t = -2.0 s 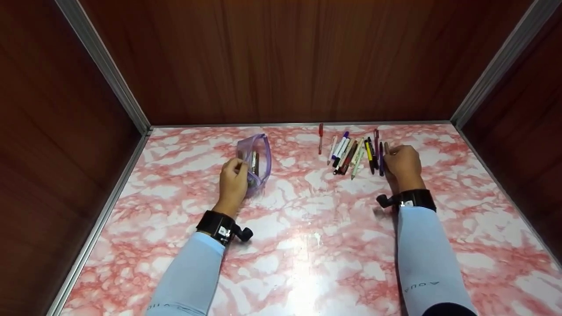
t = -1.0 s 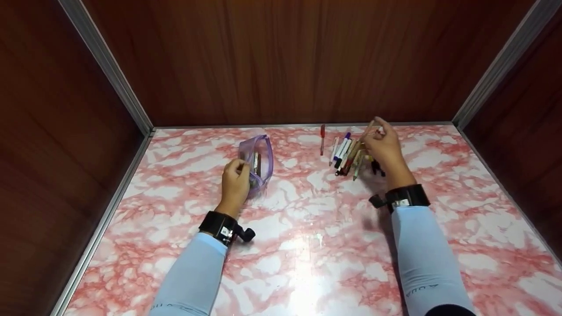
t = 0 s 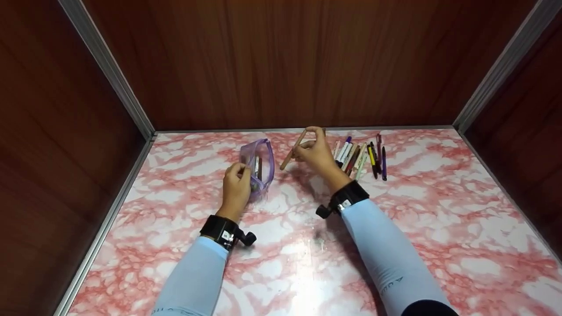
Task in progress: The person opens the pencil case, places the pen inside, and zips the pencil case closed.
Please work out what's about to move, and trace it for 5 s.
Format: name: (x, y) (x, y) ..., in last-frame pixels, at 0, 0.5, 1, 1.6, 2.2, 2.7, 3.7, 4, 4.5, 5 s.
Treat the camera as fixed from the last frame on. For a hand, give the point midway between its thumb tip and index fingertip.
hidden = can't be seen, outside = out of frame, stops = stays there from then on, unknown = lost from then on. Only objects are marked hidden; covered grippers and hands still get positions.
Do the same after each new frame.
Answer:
tan pen: (293, 149) (276, 159) (262, 169) hidden hidden hidden hidden hidden hidden hidden
purple and black pen: (384, 163) (384, 163) (384, 163) (384, 163) (384, 163) (384, 163) (389, 156) (389, 156) (394, 159) (366, 146)
right hand: (305, 137) (287, 146) (265, 167) (285, 162) (351, 143) (384, 144) (391, 154) (390, 155) (397, 149) (377, 129)

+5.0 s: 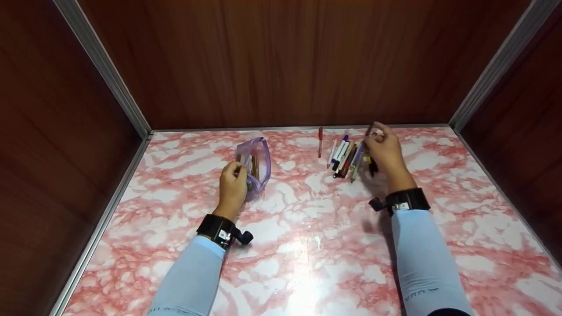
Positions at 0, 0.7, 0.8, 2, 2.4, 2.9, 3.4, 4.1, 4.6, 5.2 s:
purple and black pen: (362, 146) (292, 153) (280, 157) hidden hidden hidden hidden hidden hidden hidden
pink pen: (375, 145) (375, 145) (375, 145) (375, 145) (375, 145) (375, 145) (376, 144) (384, 154) (385, 155) (383, 148)
right hand: (374, 127) (304, 136) (293, 139) (305, 150) (348, 142) (373, 145) (374, 147) (383, 159) (388, 154) (394, 133)

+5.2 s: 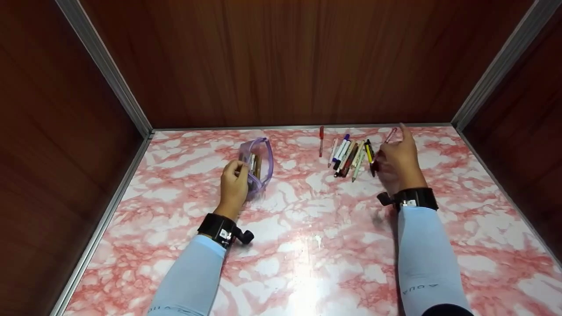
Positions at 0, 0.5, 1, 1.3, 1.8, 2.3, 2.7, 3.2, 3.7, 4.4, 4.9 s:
pink pen: (385, 147) (345, 144) (309, 146) (285, 152) (262, 159) hidden hidden hidden hidden hidden hidden
right hand: (395, 132) (357, 129) (321, 134) (298, 141) (267, 155) (289, 152) (337, 138) (374, 144) (378, 148) (378, 154) (377, 154)

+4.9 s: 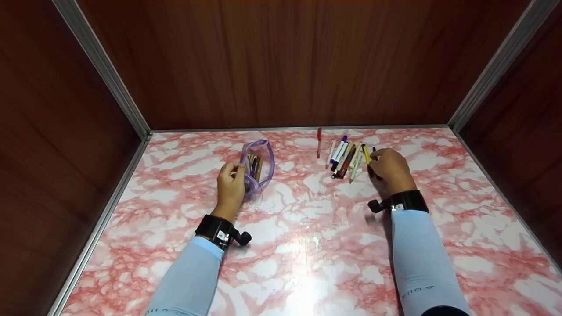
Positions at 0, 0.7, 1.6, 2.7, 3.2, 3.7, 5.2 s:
black pen: (376, 155) (377, 160) (374, 156) (320, 148) (279, 156) (256, 168) hidden
right hand: (374, 156) (380, 157) (381, 141) (333, 136) (290, 150) (265, 163) (376, 145)

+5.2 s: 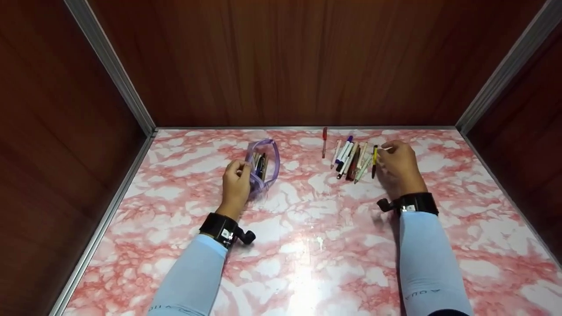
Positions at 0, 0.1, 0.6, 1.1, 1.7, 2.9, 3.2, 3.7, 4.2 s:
yellow and black pen: (375, 162) (375, 162) (375, 162) (379, 164) (379, 167) (382, 156) (371, 146) (333, 147) (290, 155)
right hand: (382, 146) (382, 147) (376, 154) (380, 162) (385, 161) (392, 145) (384, 133) (347, 132) (302, 141)

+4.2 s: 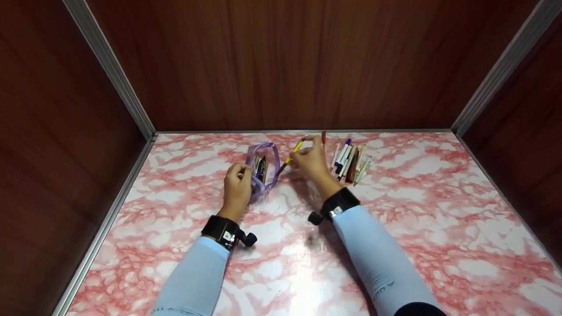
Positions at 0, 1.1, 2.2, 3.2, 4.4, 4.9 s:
yellow and black pen: (290, 158) (256, 167) stops
right hand: (301, 144) (305, 154) (373, 155) (370, 158) (375, 160) (378, 145)

